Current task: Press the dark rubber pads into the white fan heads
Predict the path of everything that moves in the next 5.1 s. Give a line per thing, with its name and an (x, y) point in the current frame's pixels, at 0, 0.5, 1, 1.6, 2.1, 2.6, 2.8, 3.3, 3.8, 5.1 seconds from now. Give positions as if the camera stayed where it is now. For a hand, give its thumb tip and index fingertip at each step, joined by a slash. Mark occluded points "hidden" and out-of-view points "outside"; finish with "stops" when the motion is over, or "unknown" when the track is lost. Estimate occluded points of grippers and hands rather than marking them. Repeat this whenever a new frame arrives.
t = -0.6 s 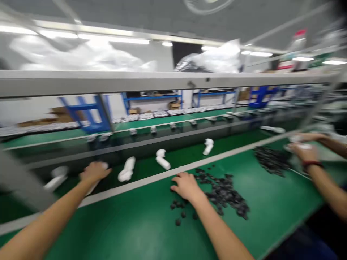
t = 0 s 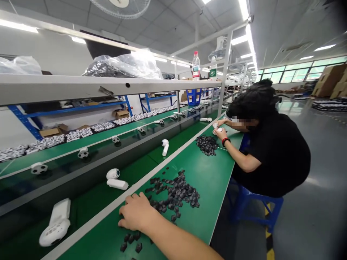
right hand: (115, 226)/(122, 214) (126, 210)/(128, 213) (128, 226)/(128, 222) outside outside outside outside (114, 249)/(119, 248) (121, 258)/(138, 246) outside

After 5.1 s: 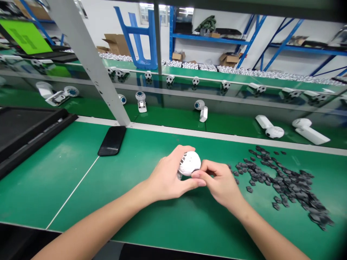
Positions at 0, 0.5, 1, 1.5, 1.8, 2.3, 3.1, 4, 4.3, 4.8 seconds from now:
white handheld fan: (188, 165) (179, 158) (184, 155) (186, 153) (188, 154) (188, 154) (182, 150) (189, 146) (189, 147) (181, 136)
dark rubber pad: hidden hidden (222, 162) (201, 164) (196, 168) (195, 169) hidden hidden hidden hidden
left hand: (202, 182)/(194, 152) (192, 168)/(188, 151) (193, 168)/(189, 144) (192, 168)/(191, 145) (194, 173)/(194, 148) (204, 179)/(195, 151) (190, 161)/(188, 145) (203, 186)/(200, 160) (205, 184)/(199, 163) (187, 155)/(188, 151)
right hand: (191, 171)/(201, 182) (230, 162)/(232, 164) (221, 152)/(221, 154) (202, 165)/(203, 167) (196, 168)/(200, 172) (192, 169)/(204, 177) (229, 173)/(234, 175) (193, 171)/(199, 175) (191, 173)/(204, 179) (226, 175)/(227, 176)

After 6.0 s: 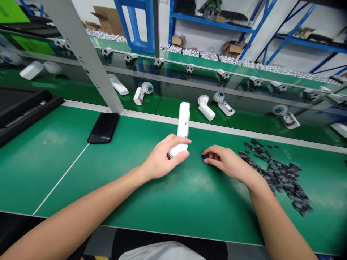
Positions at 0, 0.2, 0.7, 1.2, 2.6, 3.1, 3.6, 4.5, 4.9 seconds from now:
white handheld fan: (182, 130) (183, 131) (195, 141) (197, 142) (257, 109) stops
white handheld fan: (142, 92) (142, 92) (142, 92) (142, 92) (142, 92) (218, 99) (230, 164) (183, 170) (183, 171)
left hand: (187, 153)/(190, 144) (188, 156)/(191, 137) (193, 167)/(192, 148) (192, 169)/(194, 151) (212, 101)/(207, 98) (211, 105)/(206, 102) (212, 165)/(206, 135) (190, 143)/(187, 138) (201, 158)/(190, 143)
right hand: (206, 159)/(203, 157) (204, 153)/(203, 156) (194, 158)/(198, 161) (189, 163)/(197, 167) (233, 160)/(234, 157) (229, 137)/(223, 135) (224, 146)/(225, 127) (194, 156)/(196, 159) (194, 155)/(197, 158)

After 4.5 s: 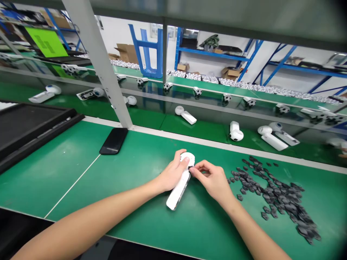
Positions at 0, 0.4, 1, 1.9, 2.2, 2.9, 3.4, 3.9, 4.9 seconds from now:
white handheld fan: (181, 181) (181, 182) (181, 182) (179, 180) (180, 180) (190, 166) (191, 165) (186, 160) (185, 164)
dark rubber pad: hidden hidden hidden (228, 178) (208, 167) (196, 171) (196, 171) hidden hidden
dark rubber pad: hidden hidden hidden hidden hidden hidden hidden (226, 186) (200, 180)
left hand: (188, 157)/(187, 153) (198, 172)/(189, 158) (200, 173)/(191, 158) (194, 171)/(188, 154) (193, 175)/(189, 152) (200, 183)/(196, 152) (203, 178)/(197, 152) (197, 166)/(194, 154) (193, 180)/(191, 156)
right hand: (192, 169)/(194, 173) (192, 169)/(196, 172) (191, 171)/(191, 154) (228, 183)/(231, 183) (211, 169)/(212, 171) (194, 173)/(200, 179) (201, 171)/(202, 180) (226, 193)/(229, 189) (201, 183)/(203, 185)

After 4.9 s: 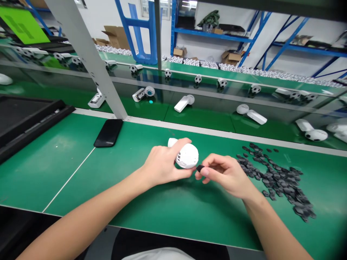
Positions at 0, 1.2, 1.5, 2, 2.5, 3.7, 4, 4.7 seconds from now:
white handheld fan: (184, 153) (187, 150) (184, 147) (186, 142) (189, 141) (190, 138) (190, 138) (197, 145)
left hand: (193, 168)/(189, 144) (196, 164)/(192, 147) (191, 156)/(188, 143) (193, 167)/(193, 150) (197, 176)/(198, 156) (191, 162)/(191, 140) (192, 164)/(189, 138) (195, 170)/(195, 151)
right hand: (201, 171)/(203, 173) (214, 157)/(209, 160) (234, 166)/(235, 164) (209, 168)/(207, 167) (190, 167)/(196, 170) (231, 159)/(232, 159) (209, 164)/(207, 164) (198, 165)/(200, 169)

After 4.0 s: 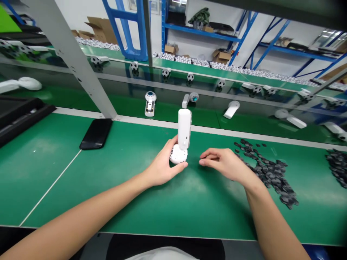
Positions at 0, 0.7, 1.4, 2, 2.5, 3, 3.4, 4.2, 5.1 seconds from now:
white handheld fan: (182, 136) (190, 143) (194, 146) (179, 101) (193, 106) stops
white handheld fan: (150, 103) (150, 103) (150, 103) (150, 103) (150, 103) (181, 121) (220, 143) (174, 167) (177, 172)
left hand: (186, 163)/(182, 137) (189, 169)/(189, 149) (188, 171)/(191, 153) (168, 113)/(164, 114) (185, 104)/(175, 98) unknown
right hand: (202, 162)/(200, 161) (191, 163)/(194, 167) (186, 164)/(189, 164) (234, 133)/(225, 136) (239, 143)/(237, 142) (233, 152)/(236, 153) (207, 150)/(204, 149) (193, 155)/(186, 148) (185, 160)/(185, 163)

